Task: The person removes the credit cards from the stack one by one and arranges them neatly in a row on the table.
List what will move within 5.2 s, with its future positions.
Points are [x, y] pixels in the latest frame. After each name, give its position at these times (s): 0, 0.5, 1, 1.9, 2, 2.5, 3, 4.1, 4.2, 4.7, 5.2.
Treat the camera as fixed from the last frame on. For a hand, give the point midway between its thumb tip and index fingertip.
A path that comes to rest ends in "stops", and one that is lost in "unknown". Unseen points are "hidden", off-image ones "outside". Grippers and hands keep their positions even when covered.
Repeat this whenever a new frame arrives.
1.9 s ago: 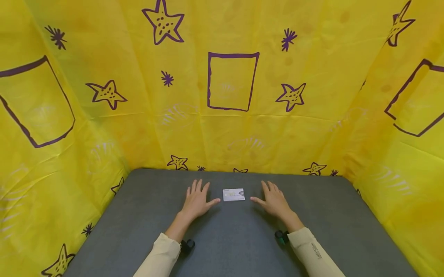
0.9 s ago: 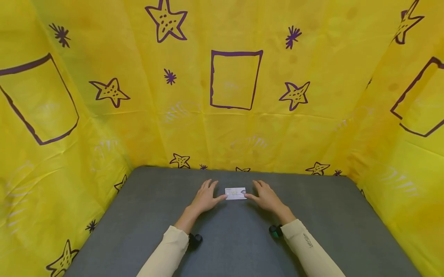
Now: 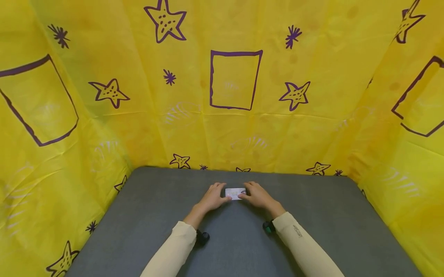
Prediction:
white credit card: [235, 194] [235, 194] [235, 194] [235, 193] [235, 193] [235, 194] [235, 192] [230, 195] [229, 195] [220, 198] [206, 202]
left hand: [226, 193] [229, 195] [230, 197] [230, 197] [230, 197] [230, 198] [229, 197] [223, 198] [221, 199] [211, 202] [197, 206]
right hand: [239, 192] [236, 195] [236, 197] [237, 198] [237, 197] [237, 198] [236, 197] [232, 199] [231, 200] [222, 203] [209, 206]

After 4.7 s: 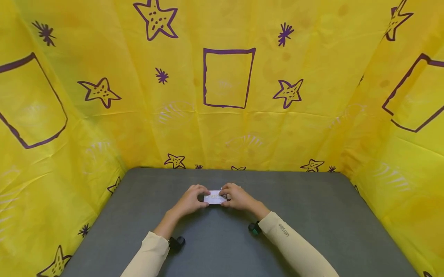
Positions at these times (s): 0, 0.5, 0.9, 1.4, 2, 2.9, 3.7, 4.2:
white credit card: [215, 197] [202, 201] [188, 206] [174, 212] [161, 216] [160, 220] stops
left hand: [207, 202] [193, 206] [178, 212] [163, 217] [151, 222] [149, 225] [149, 225] [156, 213]
right hand: [217, 202] [204, 206] [191, 211] [176, 217] [163, 222] [163, 227] [162, 227] [173, 215]

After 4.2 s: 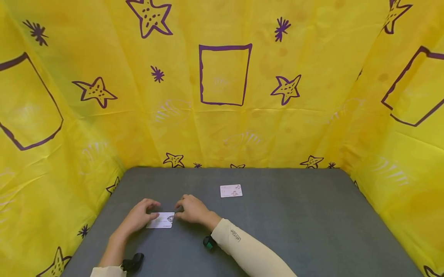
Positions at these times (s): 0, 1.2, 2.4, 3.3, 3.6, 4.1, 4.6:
left hand: [155, 213] [192, 192] [223, 194] stops
right hand: [172, 215] [209, 195] [231, 192] stops

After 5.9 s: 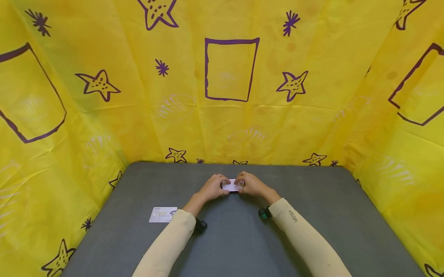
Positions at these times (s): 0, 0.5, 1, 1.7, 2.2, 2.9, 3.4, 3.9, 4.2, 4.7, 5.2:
pink credit card: [232, 185] [233, 186] [233, 184] [230, 184] [228, 184] [222, 188] [216, 191] [210, 194] [207, 196] [201, 200] [195, 204]
left hand: [227, 190] [227, 190] [227, 189] [224, 189] [221, 190] [214, 194] [208, 197] [201, 200] [197, 202] [191, 206] [184, 211]
right hand: [235, 190] [235, 191] [235, 189] [233, 188] [231, 190] [226, 194] [219, 196] [213, 199] [210, 202] [204, 206] [198, 210]

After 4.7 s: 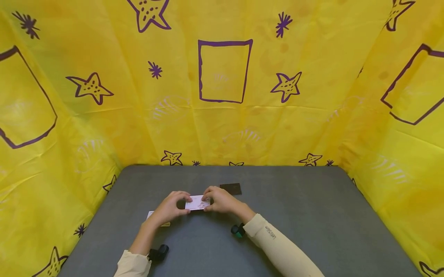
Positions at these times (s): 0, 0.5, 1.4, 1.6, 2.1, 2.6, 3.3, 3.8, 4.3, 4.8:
pink credit card: [197, 202] [191, 207] [185, 216] [184, 217] [183, 218] [181, 219] [186, 218] stops
left hand: [187, 209] [180, 214] [174, 222] [173, 223] [171, 224] [169, 225] [180, 205] [196, 191] [209, 189] [216, 190]
right hand: [200, 208] [194, 213] [187, 221] [187, 222] [185, 223] [184, 224] [196, 207] [212, 195] [221, 191] [227, 191]

